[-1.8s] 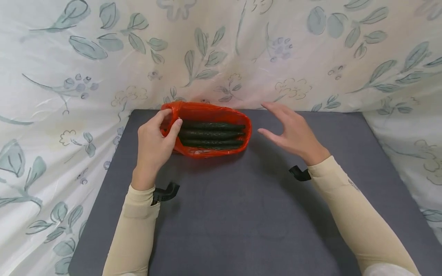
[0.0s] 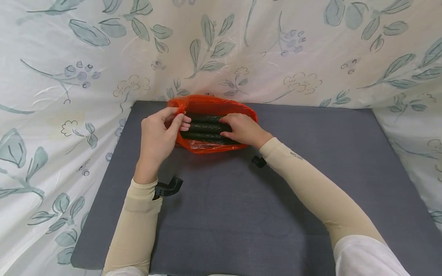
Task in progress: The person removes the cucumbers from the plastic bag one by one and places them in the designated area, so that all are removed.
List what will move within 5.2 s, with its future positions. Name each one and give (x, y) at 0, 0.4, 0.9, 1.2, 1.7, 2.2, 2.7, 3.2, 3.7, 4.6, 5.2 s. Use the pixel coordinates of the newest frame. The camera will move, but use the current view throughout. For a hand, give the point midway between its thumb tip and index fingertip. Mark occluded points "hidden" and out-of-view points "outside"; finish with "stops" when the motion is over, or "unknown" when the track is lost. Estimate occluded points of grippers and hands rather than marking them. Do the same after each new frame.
dark green cucumber: (215, 128) (215, 128) (214, 128) (214, 127) (213, 122) (213, 118) (217, 113) (219, 111) (229, 111) (253, 108) (271, 109)
right hand: (221, 129) (222, 131) (222, 131) (221, 128) (222, 124) (225, 117) (235, 113) (244, 110) (257, 111) (280, 109) (298, 110)

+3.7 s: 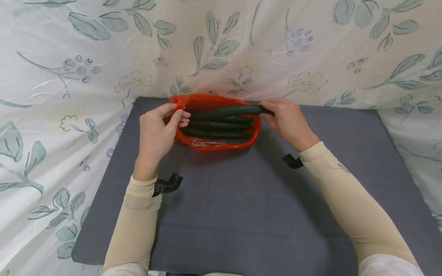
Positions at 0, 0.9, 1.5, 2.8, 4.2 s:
dark green cucumber: (233, 110) (258, 108) (275, 108) (304, 110) (299, 122)
right hand: (261, 110) (285, 109) (304, 110) (333, 113) (327, 124)

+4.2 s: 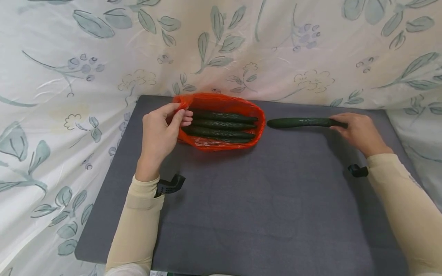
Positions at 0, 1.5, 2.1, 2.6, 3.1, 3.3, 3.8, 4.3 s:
right hand: (334, 124) (329, 130) (324, 124) (311, 119) (294, 114) (287, 113) (274, 112) (262, 113)

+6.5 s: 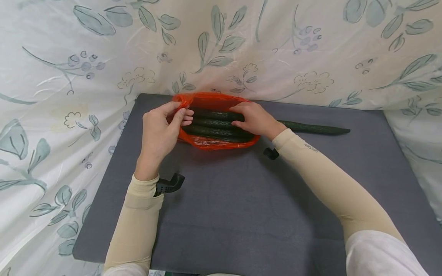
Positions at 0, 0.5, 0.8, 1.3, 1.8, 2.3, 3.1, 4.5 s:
right hand: (232, 118) (230, 117) (230, 118) (231, 118) (229, 115) (230, 112) (234, 109) (252, 110)

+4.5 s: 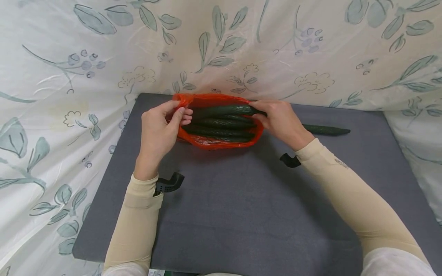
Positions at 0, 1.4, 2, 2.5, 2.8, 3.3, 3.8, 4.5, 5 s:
dark green cucumber: (226, 110) (242, 112) (251, 113) (256, 114) (260, 114) (269, 114) (277, 114) (290, 114) (302, 115)
right hand: (252, 110) (272, 113) (279, 115) (285, 117) (289, 116) (300, 117) (308, 117) (320, 118) (331, 119)

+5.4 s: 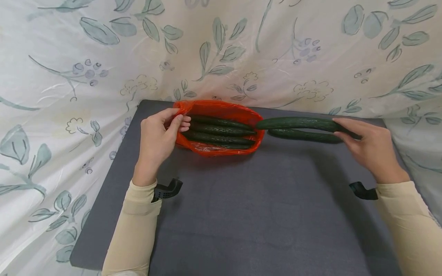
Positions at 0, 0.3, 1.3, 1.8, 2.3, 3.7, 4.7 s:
dark green cucumber: (308, 123) (312, 126) (315, 136) (312, 142) (311, 143) (308, 148) (306, 150)
right hand: (337, 128) (340, 130) (344, 139) (341, 146) (338, 148) (335, 152) (330, 154)

